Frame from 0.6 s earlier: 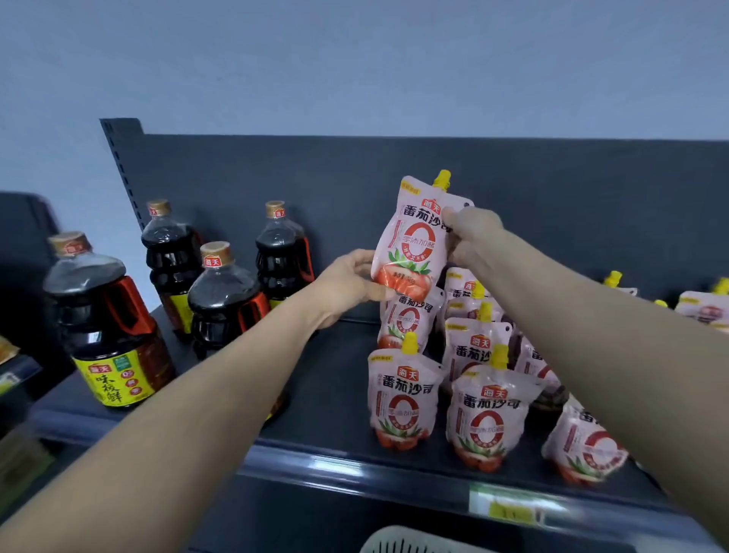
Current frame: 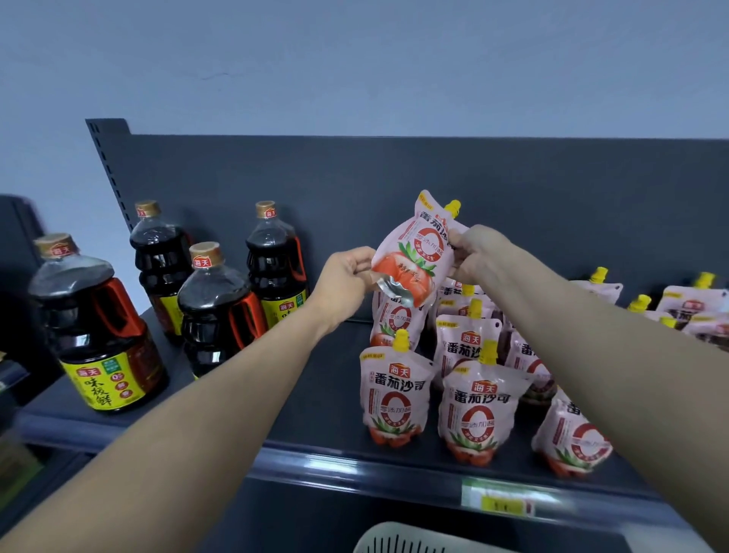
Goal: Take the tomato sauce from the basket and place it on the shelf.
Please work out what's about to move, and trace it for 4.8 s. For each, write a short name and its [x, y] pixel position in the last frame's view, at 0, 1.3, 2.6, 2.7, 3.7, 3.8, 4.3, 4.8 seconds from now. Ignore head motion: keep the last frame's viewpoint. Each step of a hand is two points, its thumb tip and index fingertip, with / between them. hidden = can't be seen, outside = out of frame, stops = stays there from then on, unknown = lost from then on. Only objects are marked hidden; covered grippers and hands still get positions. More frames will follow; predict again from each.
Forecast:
pink tomato sauce pouch with yellow cap: [418, 251] [380, 298] [391, 335] stops
pink tomato sauce pouch with yellow cap: [398, 320] hidden [407, 297] [409, 296] [395, 286] [399, 270] [427, 187] [443, 202]
left hand: [386, 274]/[399, 271] [365, 281]/[359, 268] [383, 314]/[390, 314] [384, 312]/[389, 313] [349, 299]/[372, 289] [346, 287]/[365, 278] [383, 236]/[384, 220] [390, 234]/[403, 230]
right hand: [442, 238]/[442, 236] [389, 270]/[391, 269] [419, 273]/[423, 273] [419, 277]/[422, 275] [400, 266]/[408, 265] [400, 243]/[407, 244] [462, 152]/[466, 158] [473, 169]/[477, 177]

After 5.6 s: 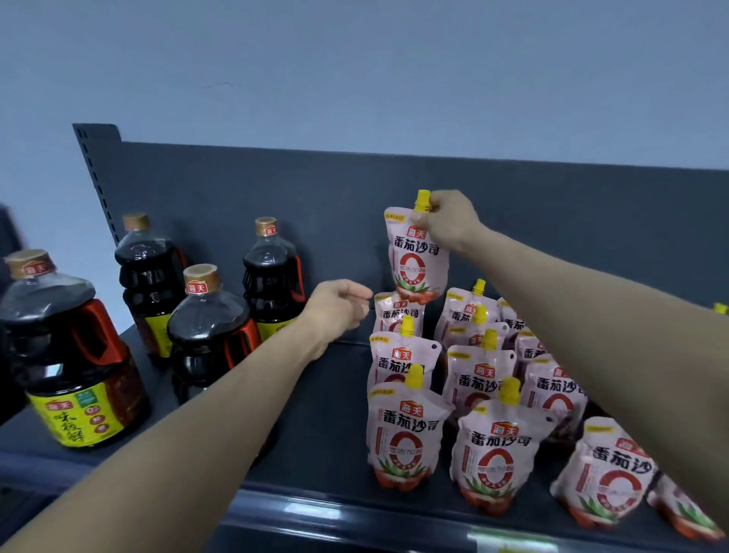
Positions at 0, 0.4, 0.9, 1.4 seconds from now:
pink tomato sauce pouch with yellow cap: [416, 254] [395, 304] [407, 322] [404, 325]
left hand: [361, 308]/[371, 295] [381, 345]/[388, 334] [379, 338]/[383, 341] [380, 342]/[383, 339]
right hand: [412, 214]/[419, 219] [395, 275]/[405, 276] [407, 319]/[410, 316] [414, 325]/[406, 317]

